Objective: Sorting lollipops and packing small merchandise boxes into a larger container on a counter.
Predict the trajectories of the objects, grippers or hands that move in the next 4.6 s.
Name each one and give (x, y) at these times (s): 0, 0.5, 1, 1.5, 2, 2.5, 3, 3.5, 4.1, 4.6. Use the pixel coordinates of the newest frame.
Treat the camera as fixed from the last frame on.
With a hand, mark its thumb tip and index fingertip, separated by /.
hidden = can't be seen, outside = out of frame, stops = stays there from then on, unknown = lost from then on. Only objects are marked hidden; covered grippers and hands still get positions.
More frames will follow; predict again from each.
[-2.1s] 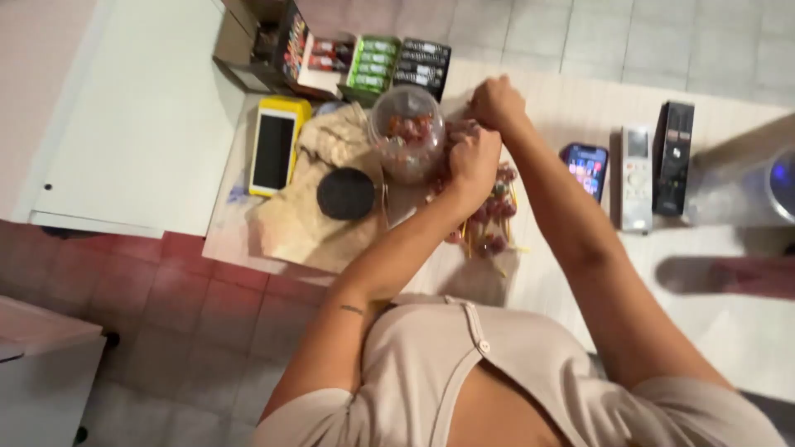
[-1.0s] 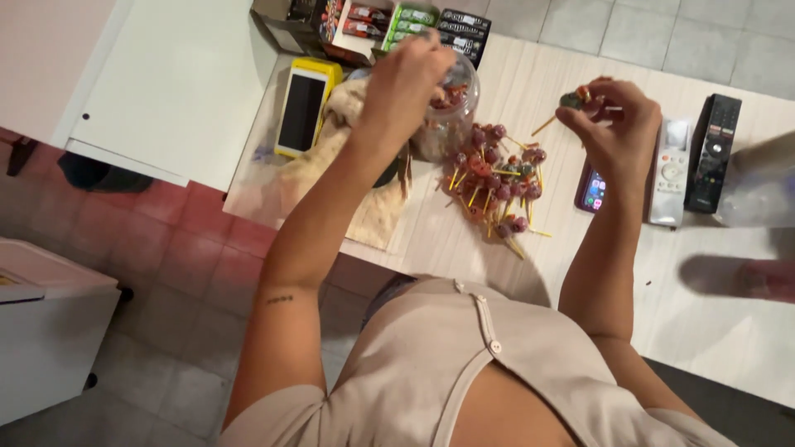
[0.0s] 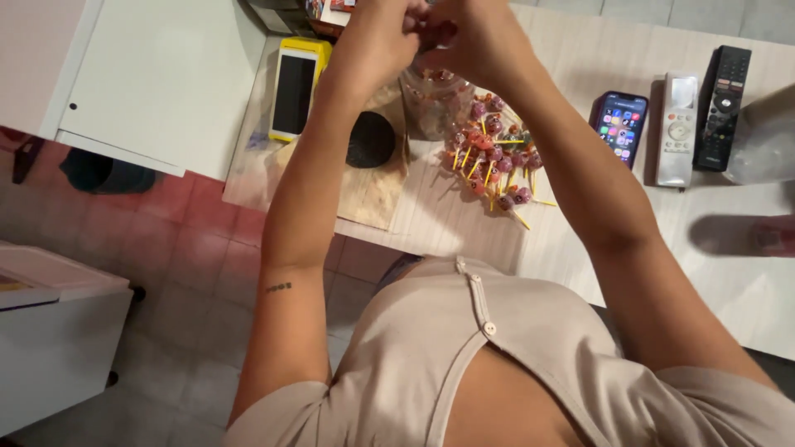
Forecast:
dark red lollipop: (437, 35) hidden hidden hidden (535, 63) hidden hidden hidden hidden hidden
purple lollipop: (478, 110) (478, 110) (478, 110) (478, 110) (461, 112) (440, 113) (407, 115) hidden hidden hidden
left hand: (413, 35)/(428, 18) (406, 42)/(421, 19) (410, 39)/(419, 28) (443, 86)/(456, 73) (497, 104)/(495, 102) (511, 106)/(525, 104) (424, 119)/(415, 107) (414, 49)/(428, 44) (429, 58)/(439, 66) (500, 115)/(509, 110)
right hand: (427, 56)/(428, 38) (436, 49)/(427, 54) (423, 42)/(423, 38) (490, 29)/(495, 36) (529, 69)/(524, 48) (458, 41)/(460, 35) (448, 59)/(467, 59) unknown

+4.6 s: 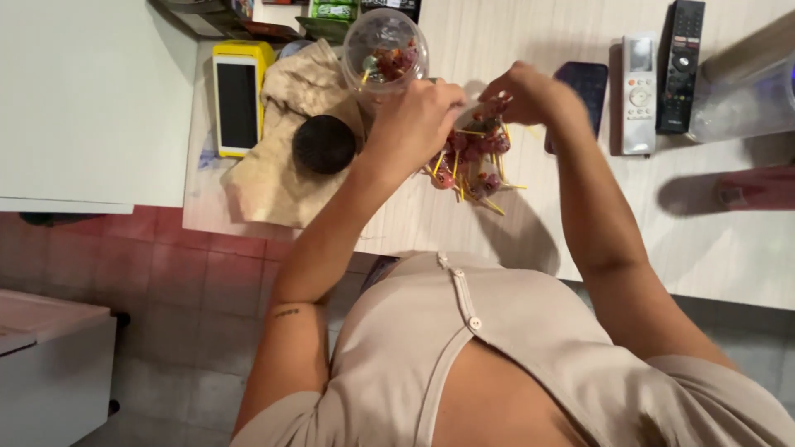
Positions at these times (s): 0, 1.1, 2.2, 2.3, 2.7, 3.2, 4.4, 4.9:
purple lollipop: (496, 107) (466, 1) hidden hidden hidden hidden hidden hidden
red lollipop: hidden hidden hidden hidden hidden (446, 127) (376, 55) hidden
green lollipop: (484, 129) (484, 129) (484, 129) (484, 129) (484, 129) (491, 118) (534, 44) (536, 36)
dark red lollipop: hidden hidden hidden hidden hidden (502, 138) (556, 48) (558, 41)
left hand: (455, 113)/(463, 107) (390, 31)/(394, 18) (372, 88)/(370, 70) (376, 94)/(368, 70) (389, 87)/(373, 67) (444, 120)/(450, 117) (405, 67)/(389, 64) (354, 64)/(358, 64)
right hand: (505, 115)/(487, 103) outside (398, 35)/(399, 52) (399, 32)/(399, 45) (405, 29)/(387, 32) (507, 137)/(491, 111) (522, 53)/(530, 32) (525, 45)/(535, 21)

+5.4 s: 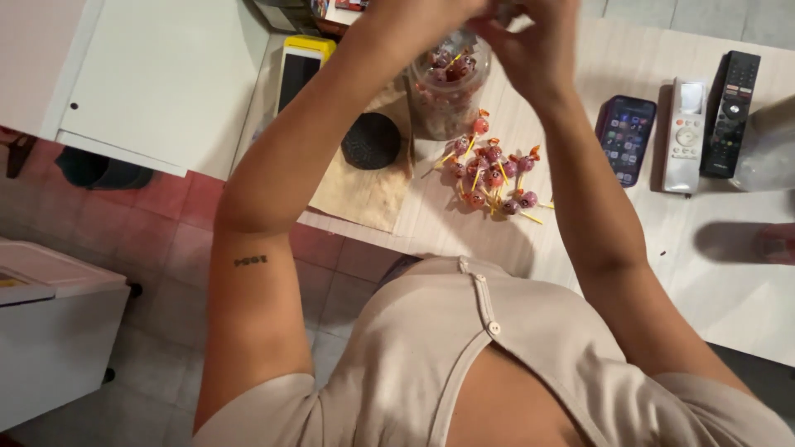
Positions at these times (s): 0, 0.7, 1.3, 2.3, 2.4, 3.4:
dark red lollipop: (587, 52) (538, 14) hidden hidden hidden hidden
purple lollipop: (576, 168) (576, 168) (576, 168) (578, 175) (576, 173) (538, 156)
left hand: (496, 21)/(478, 7) (435, 51)/(437, 51) (428, 74)/(424, 71) (497, 173)/(508, 157) (499, 162)/(504, 160) (446, 27)/(448, 44)
right hand: (466, 14)/(490, 21) (488, 17)/(526, 16) (473, 45)/(449, 44) (578, 173)/(570, 153) (574, 178)/(572, 159) (533, 166)/(528, 156)

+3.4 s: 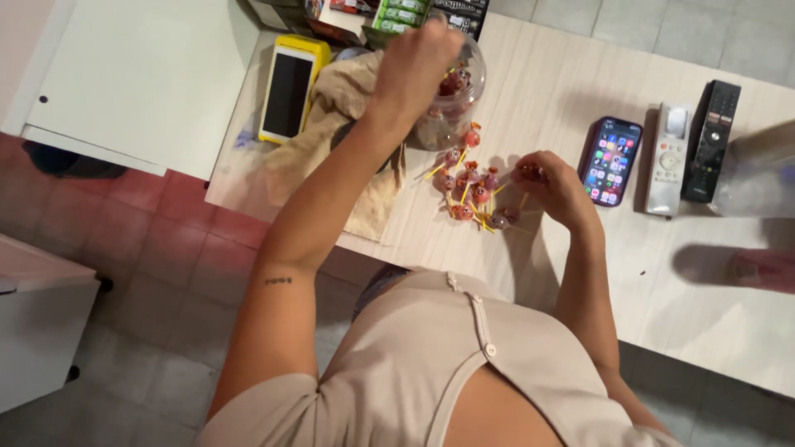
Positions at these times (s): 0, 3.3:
left hand: (444, 38)/(444, 55) (452, 154)/(469, 153)
right hand: (522, 182)/(518, 171) (467, 136)/(472, 128)

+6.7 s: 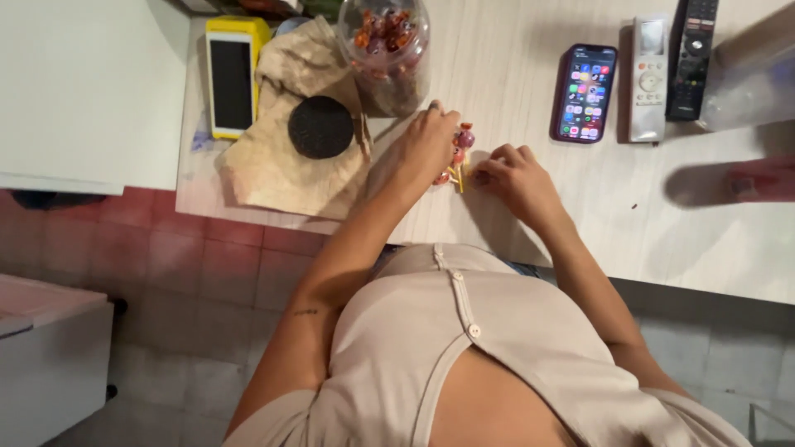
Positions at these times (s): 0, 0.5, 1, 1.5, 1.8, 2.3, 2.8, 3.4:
purple lollipop: (482, 178) (476, 184) (469, 184) (467, 180) (454, 179) (420, 110) (350, 8) hidden
purple lollipop: (490, 178) (491, 185) (487, 182) (483, 179) (469, 176) (449, 117) (508, 58) (515, 37)
left hand: (448, 143)/(451, 130) (385, 16)/outside (397, 19)/outside (379, 46)/(394, 56) (361, 49)/(372, 60) (448, 122)/(442, 106) (369, 20)/outside (389, 9)/outside
right hand: (484, 191)/(478, 171) (482, 195)/(473, 177) (469, 194)/(466, 173) (467, 189)/(465, 169) (455, 188)/(453, 168) (424, 125)/(431, 95) (490, 72)/(498, 27) (498, 48)/(519, 19)

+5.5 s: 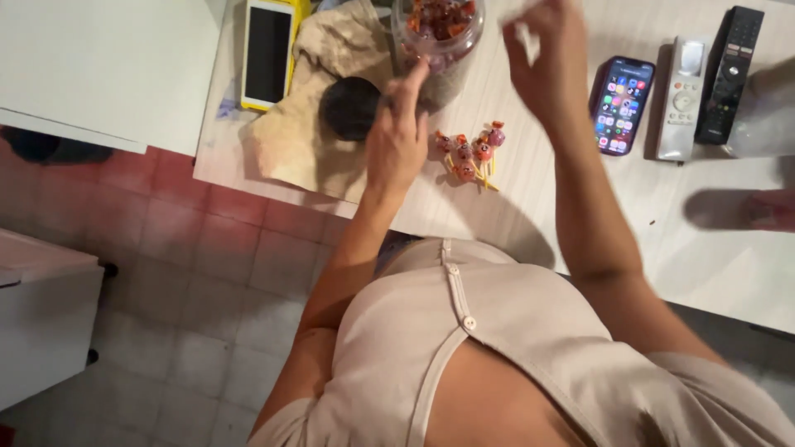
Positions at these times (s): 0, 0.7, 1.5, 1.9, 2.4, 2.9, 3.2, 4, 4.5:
pink-purple lollipop: (494, 138) outside hidden hidden hidden hidden hidden hidden hidden
purple lollipop: (445, 144) (406, 130) (382, 89) outside hidden hidden hidden hidden hidden
small bunch of red and purple lollipops: (471, 158) (471, 158) (471, 158) (471, 158) (471, 158) (471, 158) (471, 158) (495, 129) (480, 78)
left hand: (424, 114)/(429, 81) (418, 137)/(418, 118) (396, 96)/(381, 72) outside outside outside (425, 31)/(423, 41) (437, 93)/(447, 89) (461, 82)/(450, 57)

